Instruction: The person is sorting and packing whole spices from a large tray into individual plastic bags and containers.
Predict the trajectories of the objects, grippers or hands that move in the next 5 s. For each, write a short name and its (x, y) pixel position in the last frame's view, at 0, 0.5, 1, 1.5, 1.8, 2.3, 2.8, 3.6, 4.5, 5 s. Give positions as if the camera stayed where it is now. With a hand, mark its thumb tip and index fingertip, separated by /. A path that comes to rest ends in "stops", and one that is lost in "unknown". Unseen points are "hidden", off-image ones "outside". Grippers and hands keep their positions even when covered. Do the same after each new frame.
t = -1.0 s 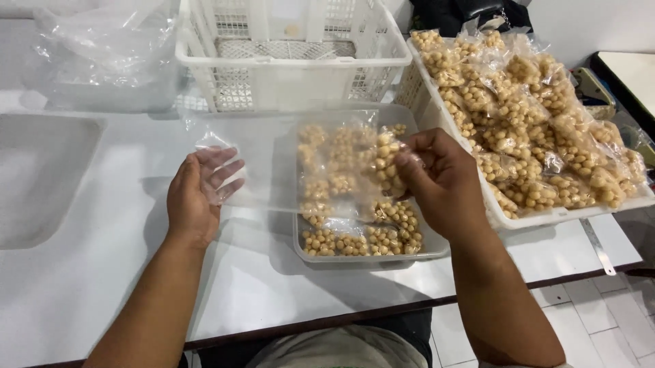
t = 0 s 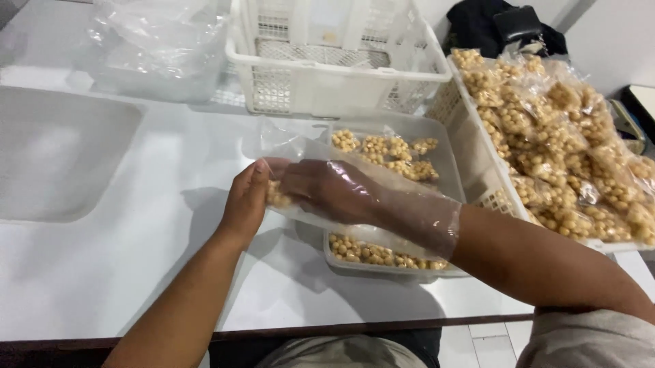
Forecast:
long clear plastic bag: (353, 194) (338, 183) (287, 146) (266, 151) (266, 144) (312, 161) (323, 168) (355, 195) (275, 150) (308, 155)
small packet of round spices: (277, 193) (269, 195) (232, 162) (209, 151) (211, 153) (251, 171) (269, 179) hidden (223, 163) (257, 171)
small packet of round spices: (344, 217) (344, 217) (344, 217) (337, 214) (365, 199) (430, 155) (382, 170) hidden (232, 157) (266, 165)
small packet of round spices: (346, 248) (346, 248) (346, 248) (346, 248) (346, 248) (346, 248) (346, 248) (346, 248) (346, 248) (352, 213)
left hand: (258, 161)/(288, 163) (259, 161)/(273, 155) (205, 130)/(234, 141) (172, 119)/(207, 131) (168, 121)/(211, 131) (217, 133)/(257, 147) (236, 143)/(275, 155) (267, 163)/(297, 167) (189, 130)/(221, 140) (228, 135)/(256, 148)
right hand: (284, 203)/(273, 187) (272, 198)/(247, 171) (366, 174)/(364, 170) (333, 235)/(342, 208) (379, 204)/(362, 193) (427, 178)/(440, 147) (394, 192)/(401, 162) (297, 208)/(287, 193) (364, 219)/(352, 215) (364, 222)/(361, 218)

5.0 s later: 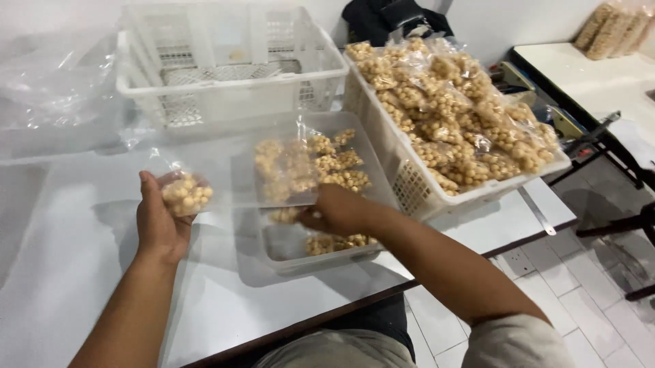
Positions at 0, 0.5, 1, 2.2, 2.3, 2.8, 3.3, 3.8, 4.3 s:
long clear plastic bag: (233, 172) (250, 176) (283, 188) (209, 172) (210, 170) (232, 175) (229, 177) (226, 179) (261, 195)
small packet of round spices: (184, 199) (206, 202) (220, 209) (169, 201) (170, 202) (182, 203) (191, 203) (186, 203) (203, 211)
small packet of round spices: (190, 191) (211, 194) (220, 198) (176, 193) (179, 194) (187, 195) (195, 196) (189, 197) (205, 204)
small packet of round spices: (288, 216) (329, 171) (197, 177) (156, 181) (156, 182) (169, 184) (178, 185) (172, 184) (192, 192)
small packet of round spices: (320, 244) (320, 244) (320, 244) (320, 244) (314, 245) (334, 148) (240, 157) (162, 177) (165, 167)
left hand: (141, 171)/(178, 177) (165, 173)/(202, 175) (178, 183)/(215, 177) (115, 179)/(160, 170) (118, 179)/(164, 171) (129, 178)/(174, 168) (140, 180)/(184, 167) (131, 183)/(178, 162) (166, 185)/(203, 175)
right hand: (301, 221)/(298, 218) (345, 172)/(339, 156) (230, 195)/(200, 162) (320, 248)/(291, 239) (322, 247)/(306, 242) (350, 154)/(359, 129) (290, 182)/(260, 149) (294, 222)/(209, 161) (231, 215)/(185, 174)

